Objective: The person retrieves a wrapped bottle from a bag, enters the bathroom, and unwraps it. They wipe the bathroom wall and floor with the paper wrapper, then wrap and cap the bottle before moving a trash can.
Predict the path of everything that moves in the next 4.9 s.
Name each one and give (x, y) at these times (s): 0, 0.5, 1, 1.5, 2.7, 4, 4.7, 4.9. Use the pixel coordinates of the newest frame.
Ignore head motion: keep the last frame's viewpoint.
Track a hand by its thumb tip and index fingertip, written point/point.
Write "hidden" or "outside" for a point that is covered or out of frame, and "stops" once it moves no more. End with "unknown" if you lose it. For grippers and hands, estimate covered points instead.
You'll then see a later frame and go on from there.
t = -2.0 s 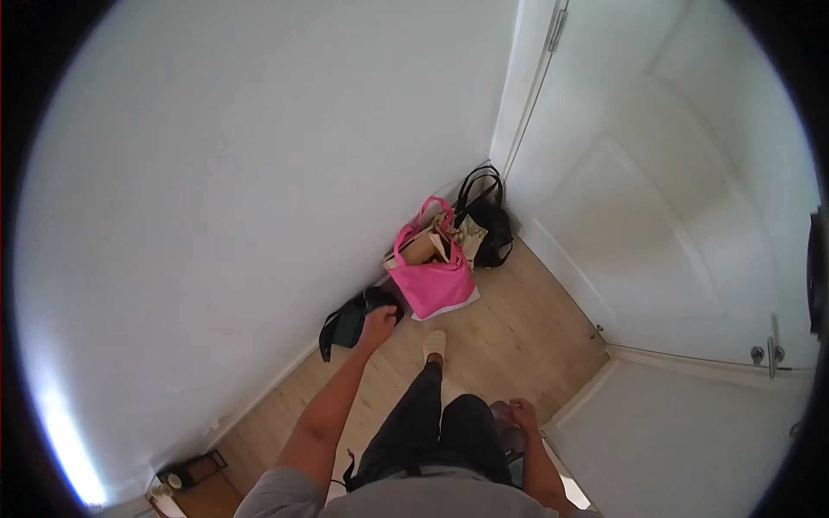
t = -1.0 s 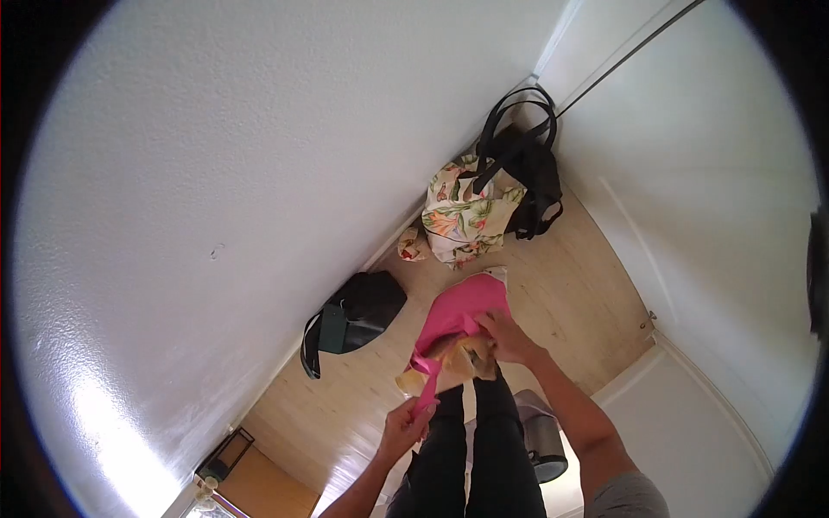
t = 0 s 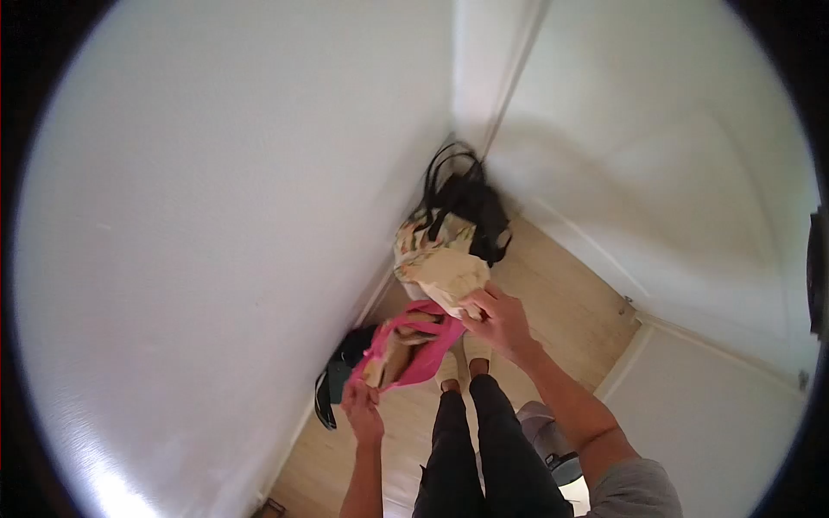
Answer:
pink tote bag: (411, 347) (411, 321) (411, 321) (411, 321) hidden hidden hidden hidden
bottle wrapped in brown paper: (448, 278) hidden hidden hidden hidden hidden outside outside
left hand: (358, 381)/(365, 379) (526, 501)/(536, 465) unknown

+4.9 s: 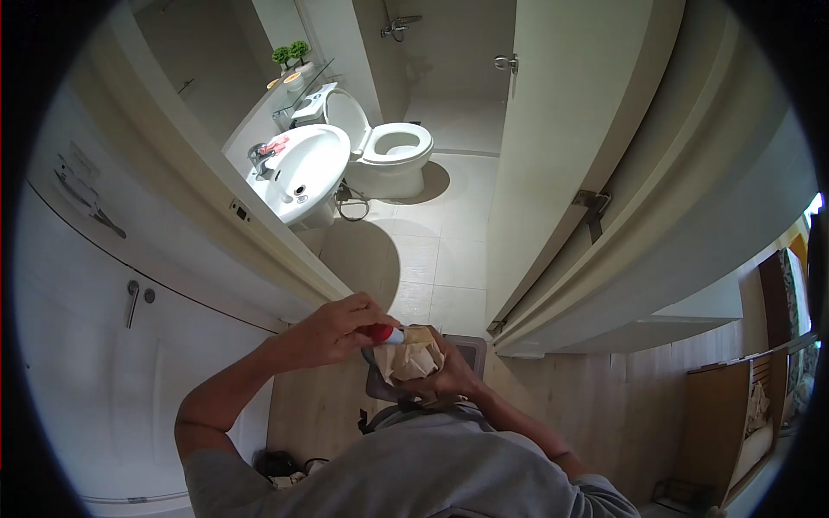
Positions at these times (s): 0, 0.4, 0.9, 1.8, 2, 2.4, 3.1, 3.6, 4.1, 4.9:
bottle wrapped in brown paper: (416, 357) (447, 341) (448, 272) (418, 98) (419, 84) (431, 51) (432, 45) (434, 42) (460, 35) (471, 28)
red bottle cap: (376, 333) (418, 322) (424, 244) (387, 56) (394, 54) (414, 43) (420, 37) (424, 32) (448, 26) hidden
left hand: (384, 337)/(390, 321) (418, 326)/(431, 301) (436, 249)/(414, 241) (392, 54)/(390, 56) (392, 51)/(396, 56) (423, 39)/(428, 43) (423, 34)/(430, 34) (428, 30)/(433, 32) (454, 24)/(459, 29) (470, 30)/(475, 36)
right hand: (404, 386)/(407, 333) (435, 370)/(434, 319) (439, 297)/(453, 252) (408, 106)/(424, 90) (410, 90)/(426, 76) (424, 64)/(434, 53) (426, 59)/(429, 55) (431, 52)/(435, 52) (454, 41)/(460, 43) (477, 18)/(475, 23)

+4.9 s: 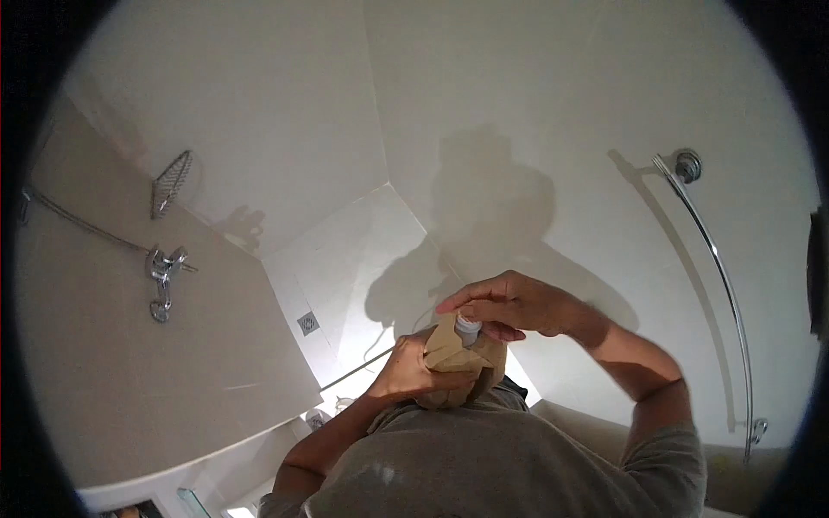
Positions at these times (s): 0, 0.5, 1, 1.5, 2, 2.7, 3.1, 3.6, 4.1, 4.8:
bottle wrapped in brown paper: (460, 359) (433, 398) (416, 404) (420, 393) (408, 329) (386, 276) (393, 284) (394, 276) (390, 292) (382, 260)
left hand: (470, 384)/(455, 337) (432, 427)/(431, 379) (423, 428)/(412, 384) (429, 419)/(414, 375) (416, 367)/(394, 325) (368, 275)/(366, 265) (381, 282)/(384, 276) (382, 281)/(381, 277) (379, 301)/(377, 296) (411, 337)/(406, 319)
right hand: (467, 311)/(449, 312) (450, 371)/(444, 378) (433, 379)/(420, 389) (435, 367)/(426, 372) (422, 383)/(410, 305) (392, 301)/(390, 268) (397, 299)/(390, 276) (390, 292)/(390, 272) (388, 304)/(383, 286) (376, 266)/(376, 253)

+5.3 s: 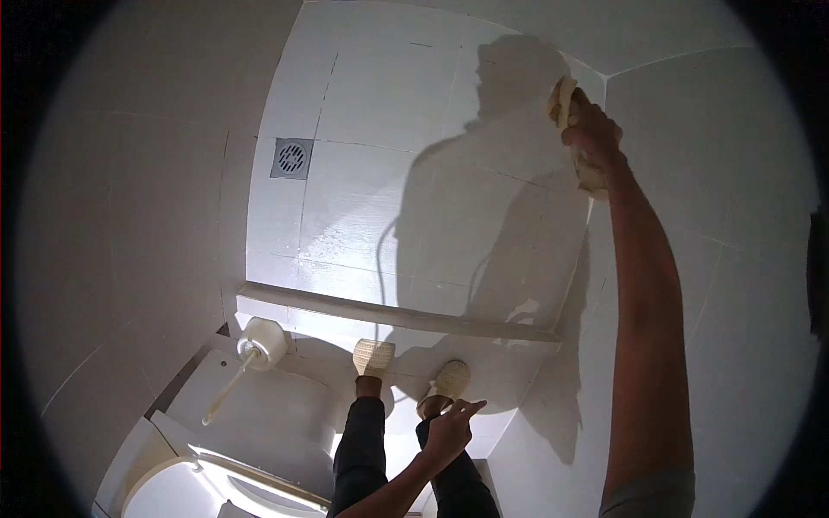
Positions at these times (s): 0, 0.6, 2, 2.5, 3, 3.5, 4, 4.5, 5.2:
bottle wrapped in brown paper: (580, 136) (600, 93) (487, 100) (455, 59) (503, 28) (530, 123) (542, 213) (517, 258) (514, 285)
left hand: (464, 422)/(482, 402) (459, 414)/(475, 398) (463, 409)/(476, 393) (464, 405)/(476, 388) (463, 402)/(475, 387) (465, 405)/(477, 390) (470, 412)/(483, 398) stops
right hand: (568, 141)/(571, 92) (586, 98)/(574, 53) (480, 117)/(447, 85) (444, 73)/(399, 36) (483, 36)/(449, 2) (514, 129)/(478, 95) (528, 214)/(511, 183) (505, 260)/(495, 231) (504, 286)/(509, 252)

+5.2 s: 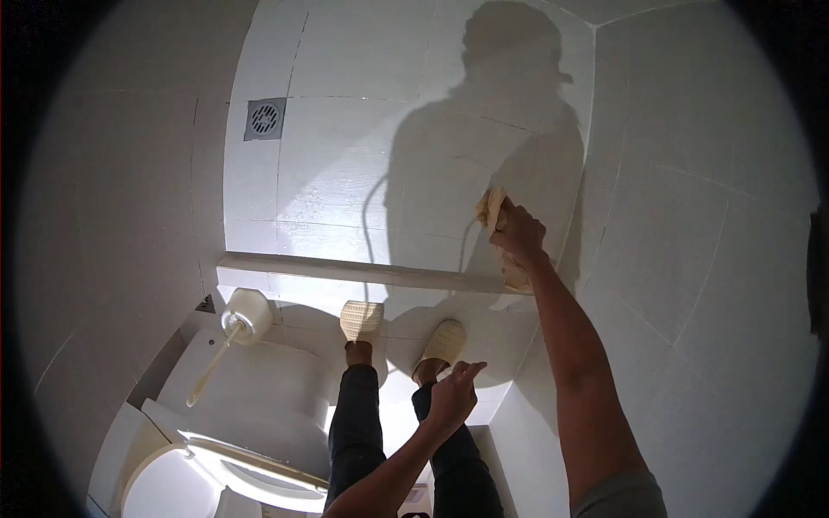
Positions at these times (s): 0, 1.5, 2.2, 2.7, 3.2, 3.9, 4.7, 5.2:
bottle wrapped in brown paper: (509, 236) (580, 141) (563, 151) (522, 110) (515, 179) (508, 257) (510, 289) (537, 495)
left hand: (471, 381)/(482, 364) (467, 372)/(480, 358) (464, 372)/(478, 357) (461, 371)/(474, 353) (462, 375)/(474, 359) (469, 390)/(482, 374) (459, 397)/(457, 392) (444, 494)/(434, 486)
right hand: (498, 237)/(501, 200) (564, 136)/(583, 93) (545, 147)/(565, 104) (499, 113)/(516, 68) (496, 172)/(521, 135) (493, 259)/(508, 229) (491, 283)/(517, 268) (523, 499)/(572, 472)

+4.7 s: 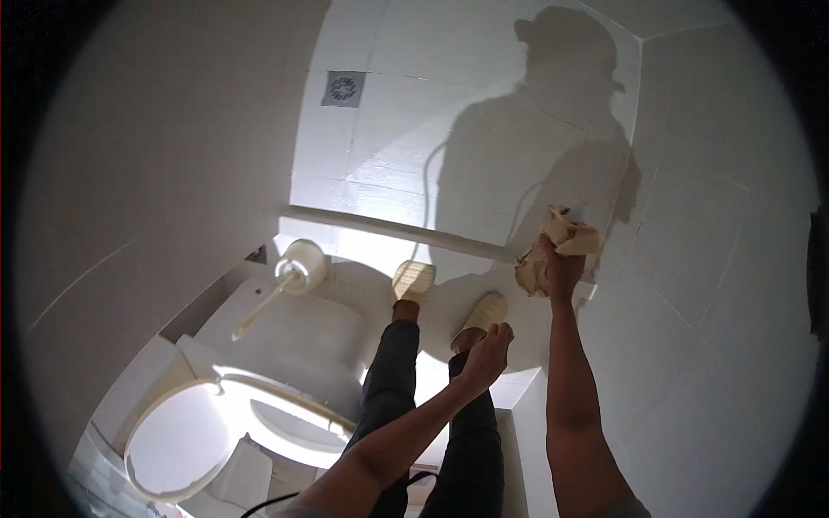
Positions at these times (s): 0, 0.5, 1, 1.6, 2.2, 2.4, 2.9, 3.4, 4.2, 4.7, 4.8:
bottle wrapped in brown paper: (554, 247) (578, 415) (517, 506) (396, 339) (375, 175) (374, 166) (380, 147) (385, 65) outside outside outside
left hand: (505, 339)/(504, 335) (484, 431)/(474, 424) (480, 484)/(474, 475) (353, 491)/(352, 486) (318, 418)/(323, 411) (312, 408)/(319, 402) (298, 414)/(302, 404) (404, 364)/(404, 351) (452, 251)/(446, 248) (458, 232)/(446, 234) (459, 231)/(447, 233)
right hand: (539, 239)/(560, 232) (568, 411)/(608, 390) (498, 508)/(524, 495) (382, 348)/(397, 306) (370, 184)/(368, 157) (365, 176)/(364, 145) (369, 155)/(370, 122) (376, 77)/(371, 43) (386, 9)/outside outside outside

